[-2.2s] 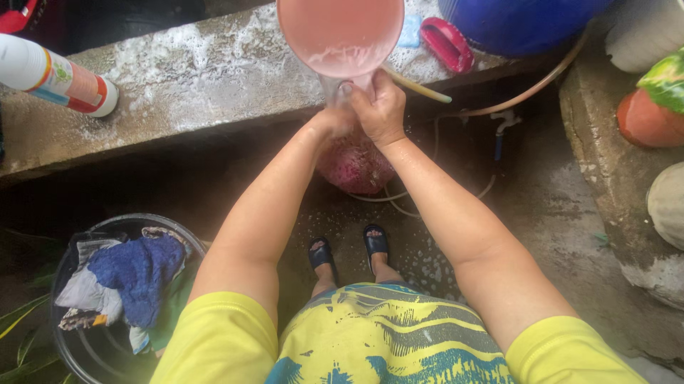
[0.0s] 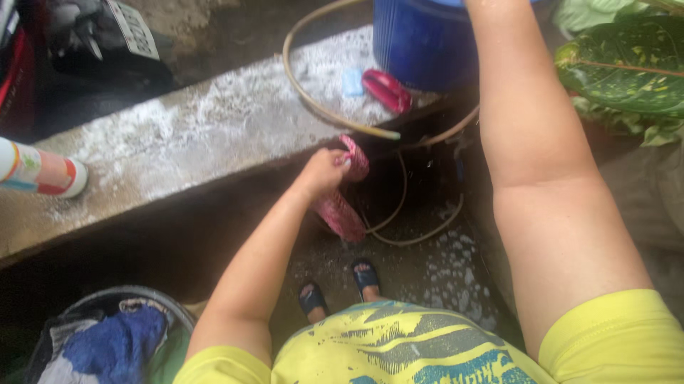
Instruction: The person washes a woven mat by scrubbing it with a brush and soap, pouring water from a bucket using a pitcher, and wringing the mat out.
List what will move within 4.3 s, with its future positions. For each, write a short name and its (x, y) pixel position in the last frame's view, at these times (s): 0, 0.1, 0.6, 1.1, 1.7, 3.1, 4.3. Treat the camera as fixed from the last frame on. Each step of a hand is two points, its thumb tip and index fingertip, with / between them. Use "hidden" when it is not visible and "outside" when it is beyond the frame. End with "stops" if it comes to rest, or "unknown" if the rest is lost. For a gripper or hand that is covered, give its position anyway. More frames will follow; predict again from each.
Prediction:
pink plastic pitcher: hidden outside outside (373, 21) (300, 82) (322, 104) outside
pink woven mat: (340, 205) (343, 208) (344, 210) (336, 192) (333, 194) (329, 186) (333, 193)
left hand: (349, 165)/(347, 155) (351, 170)/(349, 161) (352, 171)/(349, 164) (349, 152)/(353, 149) (334, 138)/(338, 147) (338, 143)/(339, 131) (332, 195)/(331, 179)
right hand: outside outside outside outside/(426, 12) (314, 125)/(324, 118) (339, 135)/(348, 110) outside

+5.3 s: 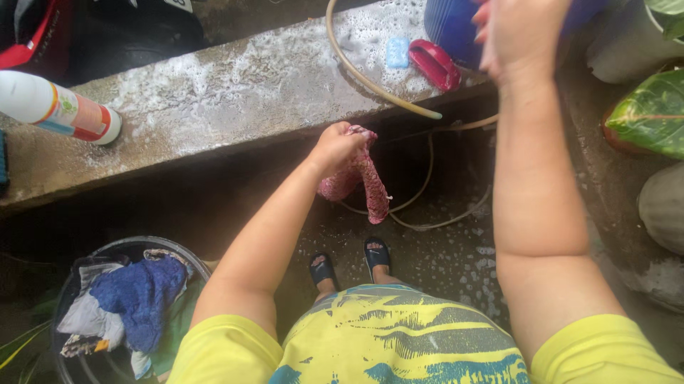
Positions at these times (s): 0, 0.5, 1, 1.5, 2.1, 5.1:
pink plastic pitcher: (394, 22) (340, 59) (352, 73) (354, 79) (359, 96) (518, 19)
pink woven mat: (356, 173) (350, 182) (354, 161) (346, 164) (341, 170) (361, 164)
left hand: (362, 134)/(357, 134) (360, 127)/(368, 135) (350, 114)/(354, 109) (353, 126)/(355, 120) (361, 134)/(364, 128) (373, 135)/(379, 134)
right hand: outside/(480, 3) (354, 105)/(359, 101) (362, 111)/(375, 111) (367, 119)/(378, 109) (368, 143)/(369, 118) outside

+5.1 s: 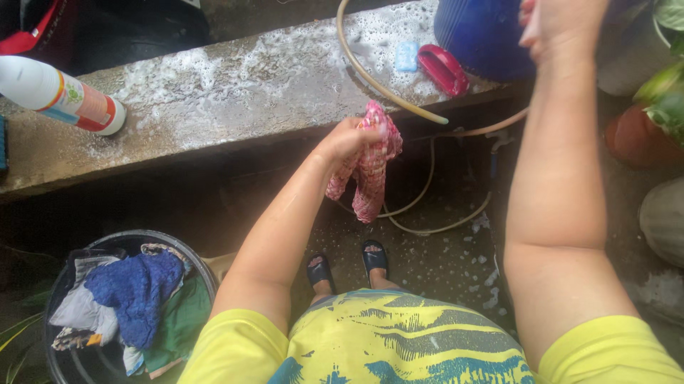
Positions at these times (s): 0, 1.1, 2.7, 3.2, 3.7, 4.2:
pink plastic pitcher: (530, 26) (402, 57) hidden hidden hidden hidden
pink woven mat: (368, 163) (365, 155) (381, 150) (360, 157) (353, 170) (323, 163)
left hand: (381, 134)/(387, 134) (376, 115)/(383, 117) (400, 104)/(405, 103) (340, 127)/(339, 122) (318, 180)/(301, 172) (335, 195)/(314, 172)
right hand: outside/(527, 0) (389, 104)/(407, 96) (440, 111)/(455, 85) (391, 155)/(387, 148) (370, 154)/(357, 134) (333, 143)/(316, 126)

